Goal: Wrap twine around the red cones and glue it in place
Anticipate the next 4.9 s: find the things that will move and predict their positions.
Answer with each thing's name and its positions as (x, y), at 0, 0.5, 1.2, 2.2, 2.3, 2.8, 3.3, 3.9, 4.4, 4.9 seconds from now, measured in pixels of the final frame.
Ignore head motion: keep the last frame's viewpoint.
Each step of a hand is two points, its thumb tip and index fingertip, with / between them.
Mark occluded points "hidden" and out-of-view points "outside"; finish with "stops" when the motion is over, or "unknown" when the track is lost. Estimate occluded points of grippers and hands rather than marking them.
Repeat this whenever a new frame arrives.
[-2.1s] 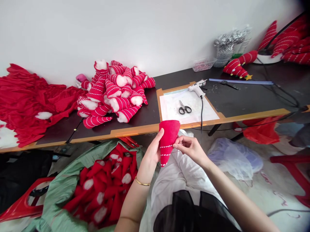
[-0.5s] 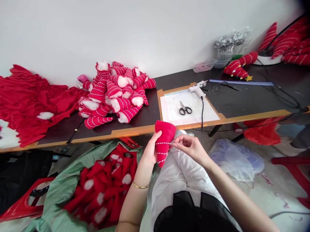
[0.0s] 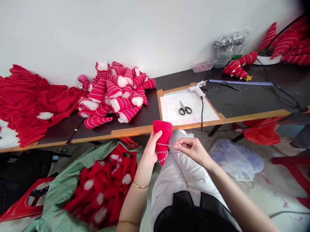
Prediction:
red stuffed fabric cone: (162, 139) (167, 141) (168, 144) (168, 144) (168, 143) (164, 145) (164, 144) stops
red and white twine: (170, 146) (172, 144) (170, 145) (172, 142) (173, 140) (173, 142) (172, 141) (172, 137) stops
right hand: (172, 147)/(174, 149) (172, 144)/(174, 145) (169, 147)/(172, 147) (173, 142)/(174, 143) (173, 141)/(174, 142) (172, 143)/(174, 142) (173, 142)/(174, 142) (170, 139)/(172, 138) (170, 139)/(172, 140) (173, 139)/(174, 140)

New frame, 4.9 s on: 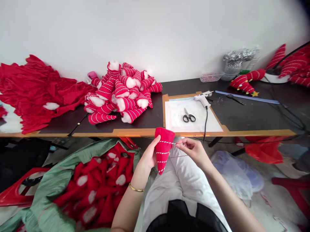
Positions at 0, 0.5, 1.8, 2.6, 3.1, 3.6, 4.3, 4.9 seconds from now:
red stuffed fabric cone: (163, 148) (167, 150) (171, 150) (165, 151) (170, 150) (163, 149) (171, 153) (164, 153)
left hand: (161, 136)/(166, 138) (162, 136)/(172, 139) (166, 142)/(172, 141) (162, 145)/(172, 149) (175, 151)/(167, 136) (166, 146)/(165, 141) (169, 148)/(168, 139) (164, 147)/(169, 145)
right hand: (175, 146)/(177, 146) (175, 146)/(176, 147) (177, 145)/(179, 146) (178, 144)/(180, 141) (176, 144)/(178, 144) (179, 144)/(179, 139) (176, 145)/(177, 145) (178, 146)/(177, 141)

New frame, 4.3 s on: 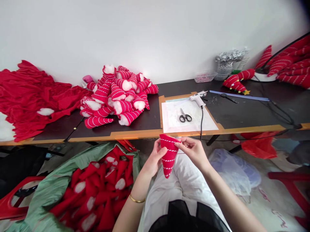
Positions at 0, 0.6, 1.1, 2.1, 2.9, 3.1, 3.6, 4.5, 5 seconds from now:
red stuffed fabric cone: (169, 153) (162, 153) (163, 155) (162, 156) (169, 153) (169, 151) (167, 150) (166, 150) (163, 143)
left hand: (167, 148)/(166, 139) (162, 147)/(166, 146) (158, 145)/(170, 144) (158, 144)/(168, 145) (164, 141)/(172, 142) (174, 147)/(171, 141) (170, 143)/(170, 141) (169, 144)/(167, 140) (168, 147)/(157, 136)
right hand: (173, 145)/(175, 145) (175, 145)/(174, 141) (174, 145)/(175, 145) (176, 147)/(172, 142) (176, 140)/(180, 144) (176, 141)/(178, 142) (178, 142)/(179, 135) (175, 145)/(172, 139) (172, 147)/(174, 150)

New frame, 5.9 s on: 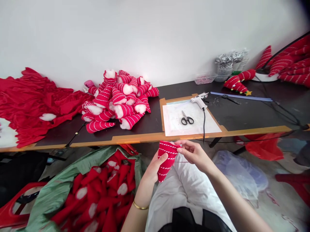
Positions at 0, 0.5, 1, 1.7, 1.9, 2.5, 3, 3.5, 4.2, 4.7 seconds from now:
red stuffed fabric cone: (166, 158) (168, 155) (175, 166) (153, 151) (155, 154) (178, 154) (178, 156) (177, 155) (178, 151) (176, 145)
red and white twine: (177, 149) (173, 148) (171, 156) (207, 167) (206, 165) (180, 156) (184, 156) (178, 156) (177, 156) (177, 153)
left hand: (167, 152)/(169, 147) (158, 149)/(154, 144) (175, 158)/(173, 153) (151, 149)/(150, 149) (149, 150)/(146, 150) (180, 156)/(175, 156) (179, 158)/(177, 157) (177, 156)/(176, 156) (177, 151)/(173, 154) (179, 150)/(176, 152)
right hand: (176, 147)/(174, 146) (173, 151)/(173, 151) (171, 154)/(171, 156) unknown

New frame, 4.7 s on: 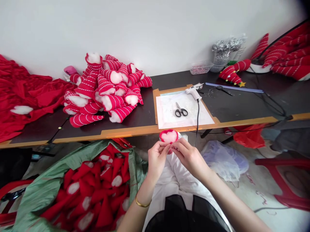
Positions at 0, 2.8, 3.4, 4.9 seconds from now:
red stuffed fabric cone: (169, 139) hidden (175, 126) (171, 132)
red and white twine: (170, 147) hidden (181, 131) (182, 140)
black-handled scissors: (180, 111) (187, 106) (196, 148) (198, 135)
right hand: (173, 149)/(170, 150) (185, 113)/(186, 111) (195, 157)/(191, 163) (193, 136)/(192, 145)

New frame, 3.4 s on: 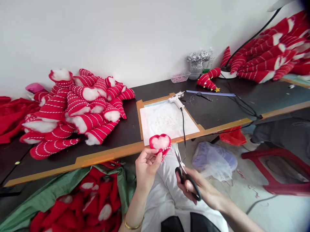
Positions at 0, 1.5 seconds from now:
red stuffed fabric cone: (160, 145) (157, 152)
red and white twine: (167, 150) (170, 160)
black-handled scissors: (184, 173) (185, 153)
left hand: (162, 153)/(158, 154) (158, 158)/(154, 161)
right hand: (184, 185)/(182, 188) (180, 155)/(181, 162)

